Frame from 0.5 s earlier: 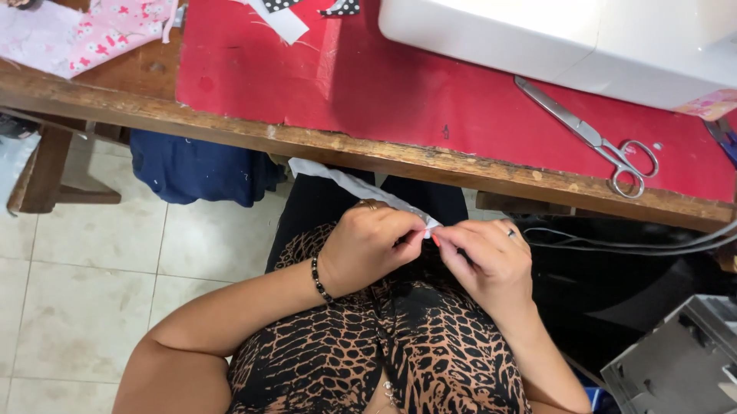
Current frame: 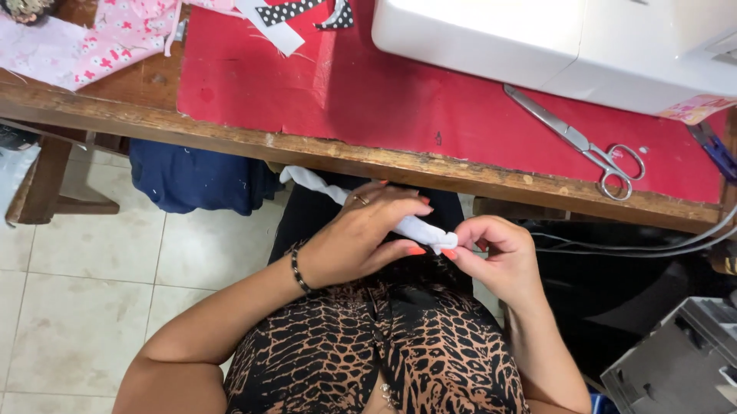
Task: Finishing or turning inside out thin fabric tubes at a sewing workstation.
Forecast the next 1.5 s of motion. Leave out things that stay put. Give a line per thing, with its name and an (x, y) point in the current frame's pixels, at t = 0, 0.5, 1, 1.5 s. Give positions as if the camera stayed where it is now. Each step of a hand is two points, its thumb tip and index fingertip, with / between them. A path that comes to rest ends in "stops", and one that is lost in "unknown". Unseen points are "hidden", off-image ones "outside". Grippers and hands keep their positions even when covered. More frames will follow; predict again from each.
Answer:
white fabric tube: (374, 210) (392, 243) (397, 247) (426, 223)
left hand: (419, 248)/(426, 217) (384, 242)/(387, 239) (379, 249)/(396, 244) (434, 241)/(443, 229)
right hand: (442, 249)/(452, 244) (481, 264)/(492, 259) (450, 254)/(439, 216) (463, 235)/(487, 163)

